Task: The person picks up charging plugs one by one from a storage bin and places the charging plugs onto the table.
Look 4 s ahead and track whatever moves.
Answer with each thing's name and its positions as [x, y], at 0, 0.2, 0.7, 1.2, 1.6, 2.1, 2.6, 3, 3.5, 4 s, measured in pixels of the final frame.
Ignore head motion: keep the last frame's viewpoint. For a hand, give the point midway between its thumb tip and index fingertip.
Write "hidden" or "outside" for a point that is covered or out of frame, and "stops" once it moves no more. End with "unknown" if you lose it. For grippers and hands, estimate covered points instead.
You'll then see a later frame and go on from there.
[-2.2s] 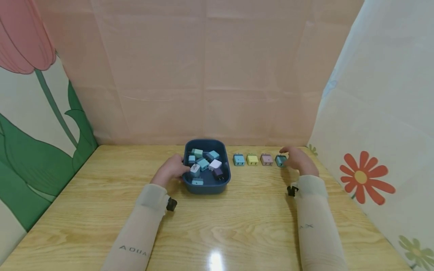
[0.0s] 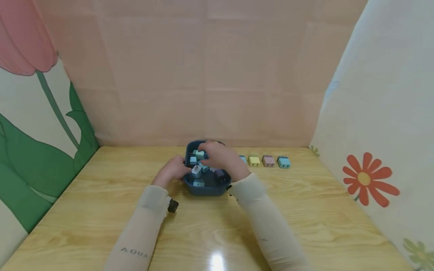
light blue charging plug: [197, 171] [197, 171] [196, 171] [196, 172] [201, 173] [206, 175] stops
right hand: [211, 158] [205, 162] [205, 172] [208, 172] [212, 173] [216, 171] [214, 172] [214, 174] stops

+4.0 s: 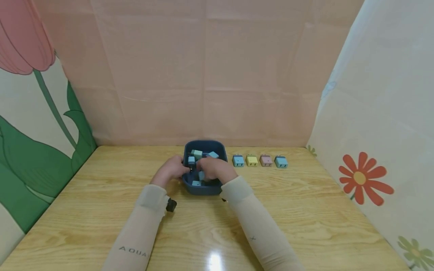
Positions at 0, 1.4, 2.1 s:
light blue charging plug: [202, 175] [203, 172] [218, 157]
right hand: [213, 175] [213, 172] [228, 157]

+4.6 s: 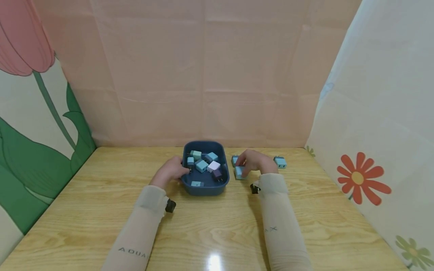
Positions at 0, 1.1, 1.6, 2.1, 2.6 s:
right hand: [250, 172] [248, 172] [248, 172] [249, 166] [246, 159]

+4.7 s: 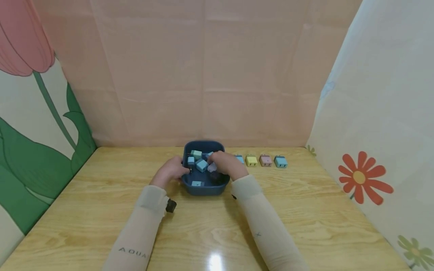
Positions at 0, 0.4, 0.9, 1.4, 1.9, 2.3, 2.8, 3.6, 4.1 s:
pale lilac charging plug: [212, 167] [212, 168] [209, 173] [207, 176] [208, 175] [208, 176] [208, 176] [210, 171] [216, 166]
right hand: [223, 166] [222, 168] [218, 173] [216, 174] [219, 176] [220, 177] [219, 177] [220, 173] [225, 167]

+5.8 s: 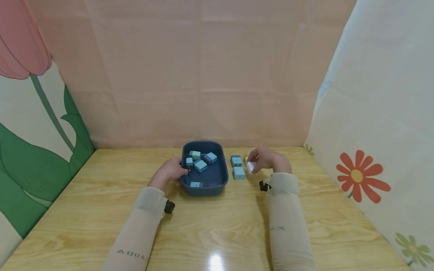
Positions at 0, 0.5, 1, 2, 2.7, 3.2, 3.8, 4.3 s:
right hand: [261, 167] [263, 170] [262, 170] [261, 171] [261, 171] [261, 168] [259, 161] [253, 158]

